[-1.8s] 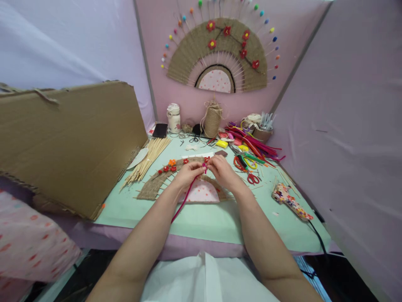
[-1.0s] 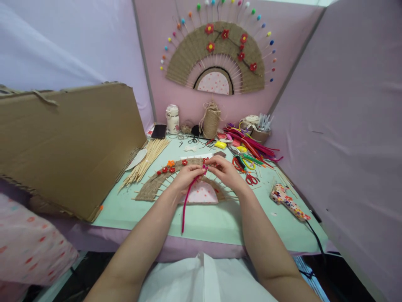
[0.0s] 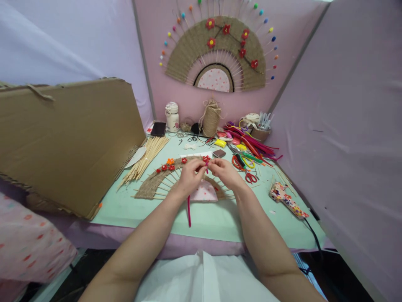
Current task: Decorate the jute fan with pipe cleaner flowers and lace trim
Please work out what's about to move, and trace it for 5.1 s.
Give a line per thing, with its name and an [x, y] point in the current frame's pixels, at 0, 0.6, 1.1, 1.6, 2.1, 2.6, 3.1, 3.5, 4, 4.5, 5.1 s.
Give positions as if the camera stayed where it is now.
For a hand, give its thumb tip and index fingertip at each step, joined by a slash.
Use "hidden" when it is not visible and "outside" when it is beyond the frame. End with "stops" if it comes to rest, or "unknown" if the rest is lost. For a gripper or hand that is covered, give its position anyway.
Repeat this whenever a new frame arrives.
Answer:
magenta pipe cleaner: [188, 200] [185, 198] [190, 190] [194, 189] [194, 194] [203, 190] [204, 192] [204, 189] [220, 186] [215, 192] [195, 186]
left hand: [207, 167]/[209, 168] [206, 168]/[208, 169] [208, 171]/[207, 169] [206, 165]/[203, 163] [208, 171]/[206, 167] [206, 167]/[205, 163] [203, 167]/[201, 165] [200, 164]/[200, 163] [203, 165]/[201, 164] stops
right hand: [208, 164]/[210, 168] [209, 167]/[209, 170] [208, 168]/[210, 172] [205, 168]/[204, 167] [205, 168]/[205, 169] [206, 164]/[205, 165] [206, 163]/[204, 165] [202, 167]/[204, 174] [205, 168]/[207, 173] [205, 169]/[206, 172] [205, 162]/[205, 164]

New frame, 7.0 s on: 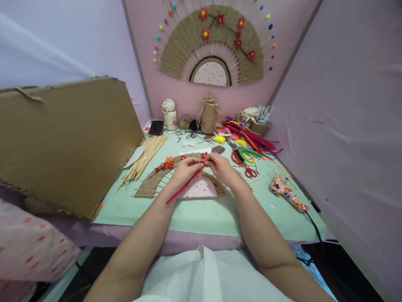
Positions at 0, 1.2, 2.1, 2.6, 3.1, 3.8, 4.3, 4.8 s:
magenta pipe cleaner: [188, 180] [191, 179] [205, 165] [194, 178] [200, 162] [212, 178] [202, 178] [194, 178]
left hand: [205, 165]/[204, 164] [203, 161]/[201, 162] [204, 168]/[208, 166] [200, 158]/[197, 154] [197, 158]/[197, 156] [200, 163]/[202, 161] [202, 164]/[203, 162] [201, 163]/[199, 162]
right hand: [207, 162]/[206, 165] [207, 160]/[204, 157] [208, 165]/[209, 168] [206, 157]/[207, 163] [202, 162]/[206, 167] [203, 164]/[204, 167] [204, 160]/[204, 163] [202, 165]/[200, 163]

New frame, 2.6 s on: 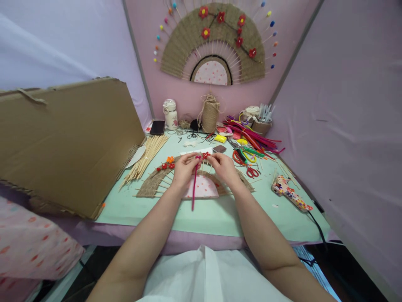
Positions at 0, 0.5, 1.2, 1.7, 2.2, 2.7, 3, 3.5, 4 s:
magenta pipe cleaner: [195, 178] [201, 161] [213, 177] [203, 178] [195, 177] [193, 174] [195, 173] stops
left hand: [201, 158]/[198, 154] [198, 158]/[198, 156] [201, 163]/[202, 160] [203, 164]/[204, 162] [202, 163]/[200, 162] stops
right hand: [207, 157]/[208, 163] [203, 162]/[207, 167] [204, 164]/[205, 167] [205, 160]/[205, 163] [203, 165]/[201, 162] [203, 163]/[203, 164] [205, 160]/[206, 163] stops

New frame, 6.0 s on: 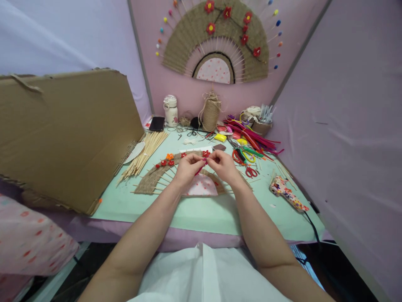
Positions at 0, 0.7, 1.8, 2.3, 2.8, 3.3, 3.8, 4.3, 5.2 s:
magenta pipe cleaner: [202, 167] [193, 163] [208, 169] [203, 156] [205, 156] [205, 167] [202, 160] [206, 166] [205, 157]
left hand: [207, 162]/[203, 162] [196, 151]/[192, 146] [203, 157]/[202, 156] [202, 158]/[200, 157] [203, 160]/[203, 154] [201, 156]/[200, 156] [199, 159]/[201, 157] [203, 156]/[201, 155] [205, 159]/[205, 156]
right hand: [208, 160]/[210, 163] [191, 171]/[192, 167] [204, 157]/[204, 161] [202, 160]/[201, 161] [203, 158]/[205, 162] [203, 158]/[202, 157] [205, 158]/[202, 160] [205, 156]/[203, 157] [211, 154]/[209, 157]

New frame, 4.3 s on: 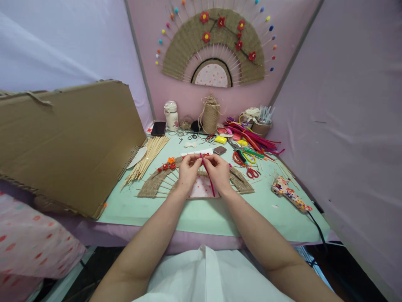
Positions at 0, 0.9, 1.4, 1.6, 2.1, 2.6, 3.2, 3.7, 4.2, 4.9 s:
magenta pipe cleaner: [206, 169] [205, 159] [201, 156] [208, 154] [202, 155] [198, 158] [201, 159] [202, 162] [203, 161] [201, 159]
left hand: [202, 159]/[200, 157] [205, 161]/[205, 159] [199, 158]/[199, 155] [204, 162]/[206, 159] [206, 165]/[209, 163] [204, 164]/[207, 161] [201, 161]/[202, 160] [204, 163]/[203, 161] [203, 163]/[202, 161] [202, 162]/[202, 157]
right hand: [205, 159]/[203, 160] [210, 157]/[208, 159] [211, 153]/[211, 158] [209, 153]/[209, 156] [210, 159]/[203, 156] [209, 161]/[205, 161] [207, 161]/[202, 159] stops

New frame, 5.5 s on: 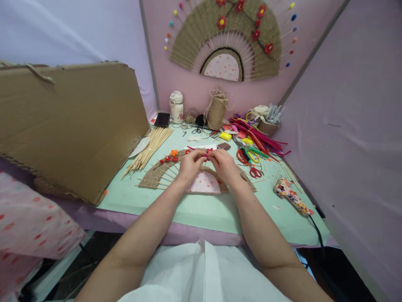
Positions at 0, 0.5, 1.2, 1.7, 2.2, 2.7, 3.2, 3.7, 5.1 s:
right hand: [209, 157]/[206, 158] [209, 157]/[207, 155] [212, 159]/[213, 163] [212, 157]/[208, 154] [211, 159]/[212, 163] [213, 153]/[210, 157] [211, 157]/[212, 161] stops

